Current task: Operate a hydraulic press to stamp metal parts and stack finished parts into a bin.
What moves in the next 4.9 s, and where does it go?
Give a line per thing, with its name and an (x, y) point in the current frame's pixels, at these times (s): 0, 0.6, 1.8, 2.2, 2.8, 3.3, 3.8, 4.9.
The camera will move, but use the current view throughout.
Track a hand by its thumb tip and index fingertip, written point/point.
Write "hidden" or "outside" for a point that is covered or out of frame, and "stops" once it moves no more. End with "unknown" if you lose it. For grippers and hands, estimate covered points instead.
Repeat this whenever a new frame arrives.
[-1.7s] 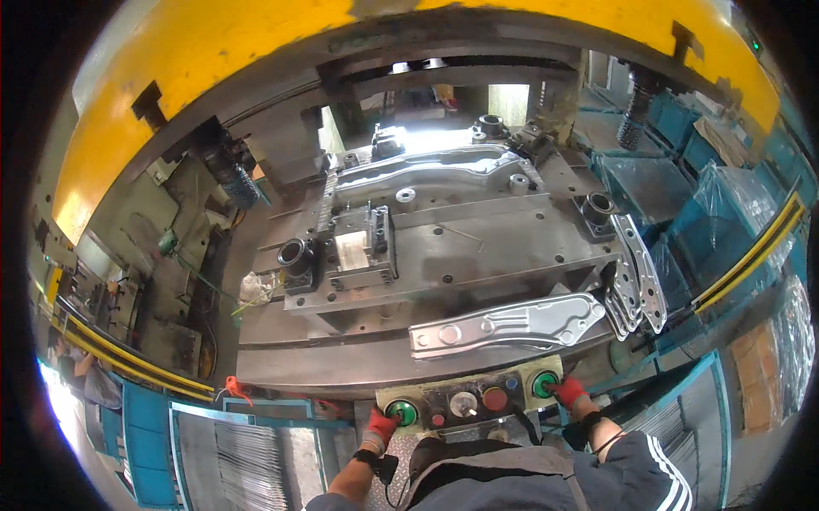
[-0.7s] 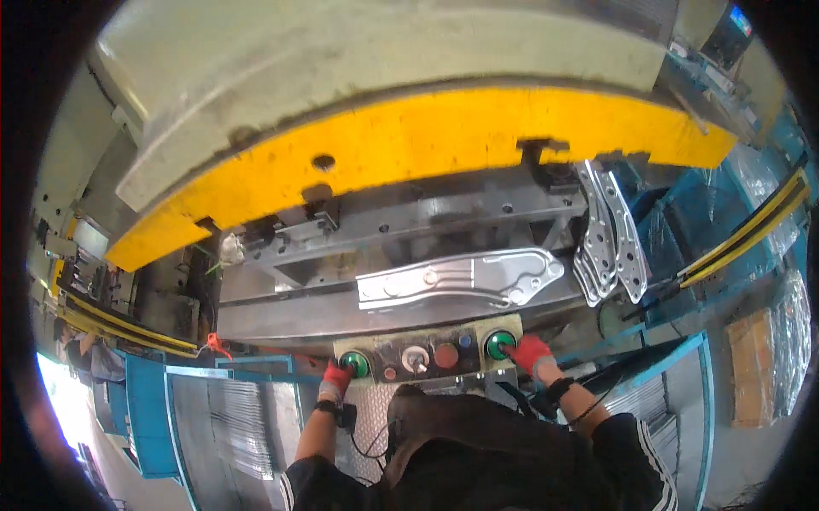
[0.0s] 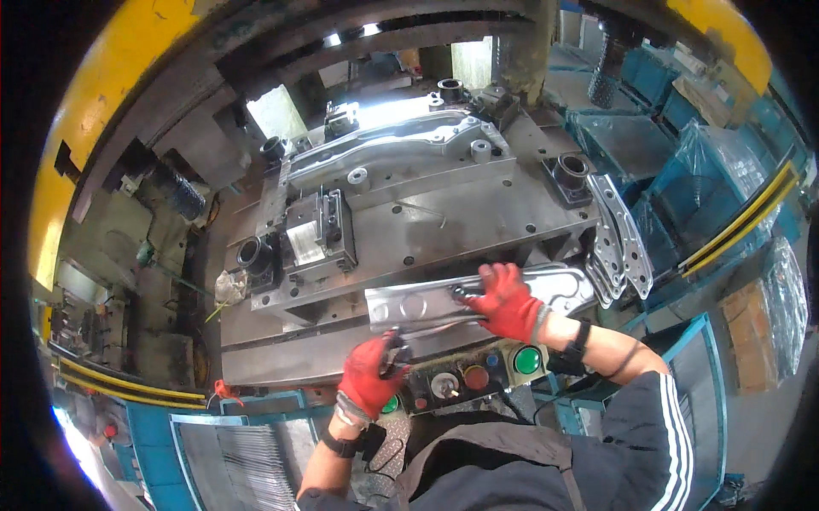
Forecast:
stamped silver metal bracket: (390, 138) (390, 138) (380, 139) (351, 190) (297, 367) (321, 354) stops
stamped silver metal bracket: (480, 296) (523, 199) (524, 193) (528, 197) (540, 190) (406, 124) (391, 131) (387, 144)
left hand: (409, 369)/(397, 329) (571, 279)/(524, 227) (401, 138)/(402, 118) (361, 191)/(370, 148) (308, 358)/(302, 334) (326, 359)/(319, 329) (330, 378)/(317, 360) (360, 430)/(349, 421)
right hand: (483, 320)/(465, 288) (516, 173)/(496, 174) (527, 172)/(520, 177) (520, 167)/(509, 171) (550, 164)/(536, 168) (414, 149)/(395, 128) (379, 151)/(369, 136) (392, 148)/(387, 128)

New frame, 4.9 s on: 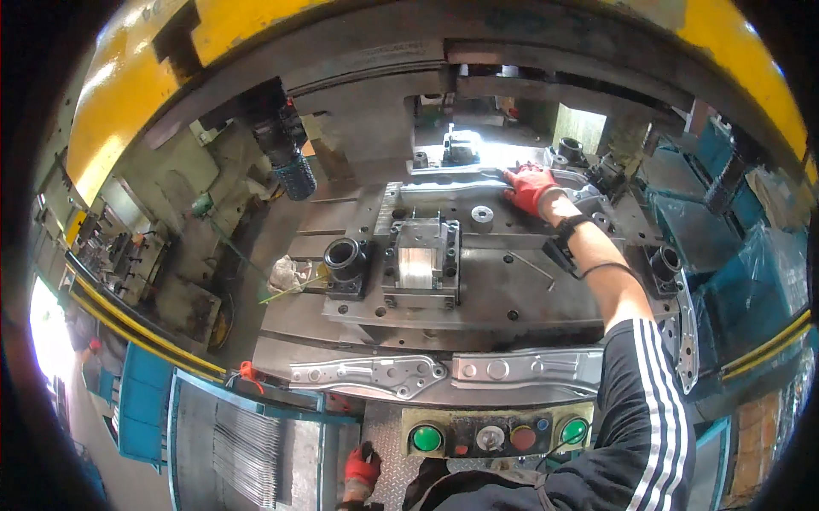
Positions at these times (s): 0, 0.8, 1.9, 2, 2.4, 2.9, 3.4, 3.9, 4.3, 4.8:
stamped silver metal bracket: (508, 185) (510, 183) (510, 183) (510, 183) (510, 183) (510, 183) (510, 183) (500, 175) (422, 294) (371, 372)
stamped silver metal bracket: (537, 370) (537, 370) (537, 370) (537, 370) (551, 363) (632, 277) (626, 287) (620, 281) (630, 284) (631, 281)
left hand: (382, 454)/(373, 442) (413, 433)/(397, 410) (408, 434)/(390, 412) (418, 428)/(403, 410) (460, 434)/(445, 409) (649, 377)/(628, 297) (620, 303)/(610, 240) (519, 189)/(520, 158) (412, 305)/(420, 243) (368, 380)/(369, 347)
right hand: (512, 191)/(510, 169) (568, 425)/(578, 419) (570, 425)/(582, 422) (573, 419)/(585, 396) (548, 385)/(534, 351) (629, 251)/(615, 243) (627, 255)/(612, 248) (624, 260)/(612, 255) (635, 247)/(620, 251) (628, 246)/(615, 246)

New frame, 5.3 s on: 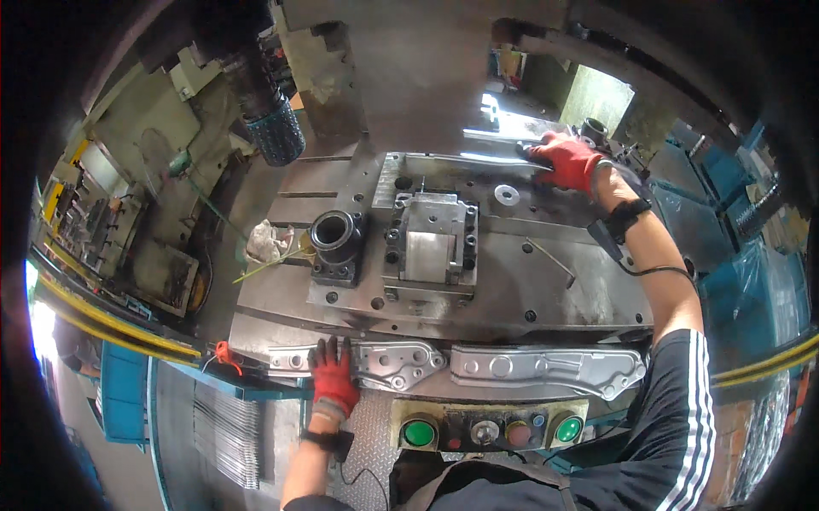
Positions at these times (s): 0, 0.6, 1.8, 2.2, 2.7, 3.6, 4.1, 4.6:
stamped silver metal bracket: (356, 363) (367, 376) (367, 376) (367, 376) (367, 376) (367, 376) (367, 376) hidden
stamped silver metal bracket: (550, 153) (509, 155) (509, 155) (509, 155) (509, 155) (509, 155) (522, 153) (345, 374)
stamped silver metal bracket: (548, 367) (548, 367) (548, 367) (548, 367) (561, 365) (634, 279) (638, 287) (638, 285)
left hand: (358, 385)/(345, 341) (399, 429)/(391, 409) (402, 419)/(386, 397) (405, 419)/(389, 398) (497, 438)/(483, 414) (585, 248)/(589, 197) (546, 165)/(561, 122) (353, 404)/(344, 342)
right hand: (543, 178)/(529, 151) (570, 273)/(581, 225) (558, 415)/(575, 401) (571, 424)/(582, 405) (552, 388)/(547, 358) (634, 264)/(624, 256) (646, 254)/(637, 254) (645, 248)/(634, 247)

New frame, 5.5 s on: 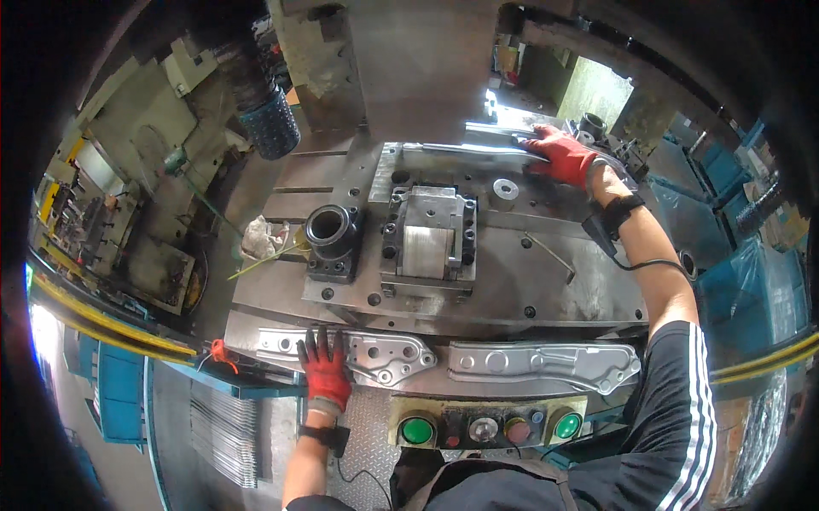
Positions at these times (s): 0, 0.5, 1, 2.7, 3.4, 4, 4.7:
stamped silver metal bracket: (550, 147) (520, 154) (520, 154) (520, 154) (520, 154) (526, 148) (347, 353)
stamped silver metal bracket: (545, 364) (545, 364) (545, 364) (579, 339) (639, 283) (643, 286) (650, 266)
left hand: (343, 371)/(337, 333) (395, 424)/(373, 402) (403, 420)/(382, 403) (542, 435)/(531, 384) (639, 321)/(641, 264) (546, 167)/(563, 120) (346, 358)/(353, 329)
right hand: (535, 168)/(522, 143) (563, 257)/(572, 207) (556, 413)/(569, 405) (570, 369)/(576, 330) (640, 260)/(630, 250) (645, 249)/(631, 244) (651, 241)/(636, 236)

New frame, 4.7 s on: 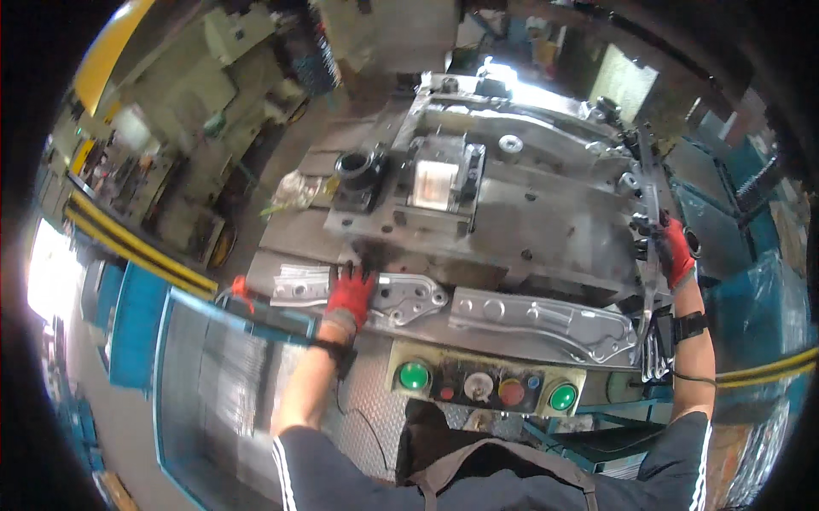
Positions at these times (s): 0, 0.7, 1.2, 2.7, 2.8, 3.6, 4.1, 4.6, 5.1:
stamped silver metal bracket: (653, 236) (559, 117) (535, 122) (535, 122) (535, 122) (535, 122) (535, 122) (535, 122) (535, 115)
stamped silver metal bracket: (544, 319) (544, 319) (544, 319) (544, 319) (544, 319) (550, 317) (655, 241) (639, 249) (640, 251)
left hand: (360, 298)/(371, 272) (342, 338)/(330, 306) (391, 363)/(375, 341) (411, 366)/(391, 344) (397, 365)/(378, 346) (491, 395)/(496, 355) (685, 304)/(660, 233) (600, 173)/(609, 122) (554, 117)/(557, 96)
right hand: (655, 213)/(642, 209) (535, 135)/(528, 114) (583, 206)/(589, 165) (558, 386)/(587, 368) (554, 382)/(581, 363) (538, 339)/(530, 304) (658, 210)/(647, 198) (649, 222)/(637, 215) (648, 215)/(639, 219)

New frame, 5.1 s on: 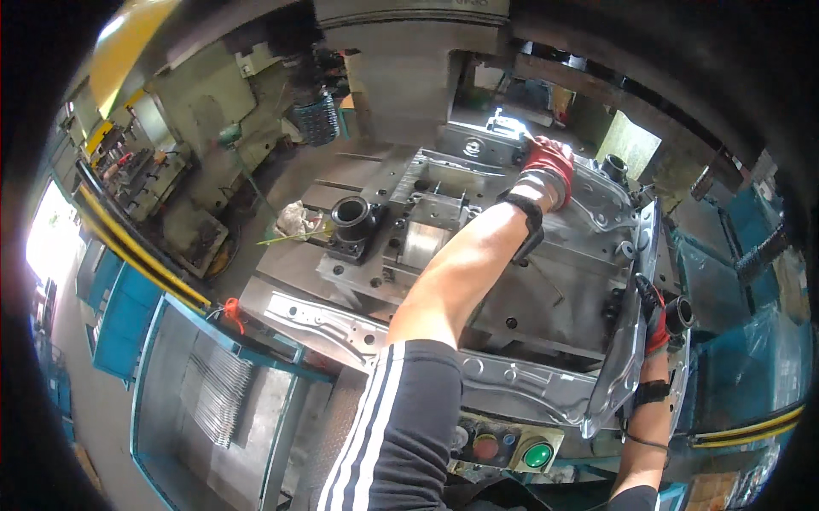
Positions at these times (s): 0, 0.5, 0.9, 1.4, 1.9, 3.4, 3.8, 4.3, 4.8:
stamped silver metal bracket: (537, 172) (375, 331) (356, 331) (355, 334) stops
left hand: (557, 175)/(562, 153) (354, 338)/(369, 290) (352, 335)/(361, 306) (350, 348)/(351, 309) (346, 355)/(348, 311) (443, 175)/(442, 150) (418, 168)/(458, 162) (449, 181)/(476, 170) (302, 155)/(310, 142)
right hand: (643, 282)/(633, 285) (646, 280)/(634, 267) (652, 279)/(640, 276) (646, 279)/(633, 278) (649, 287)/(643, 276) (642, 284)/(636, 283) (644, 292)/(638, 287) (644, 287)/(636, 280) (646, 284)/(633, 280)

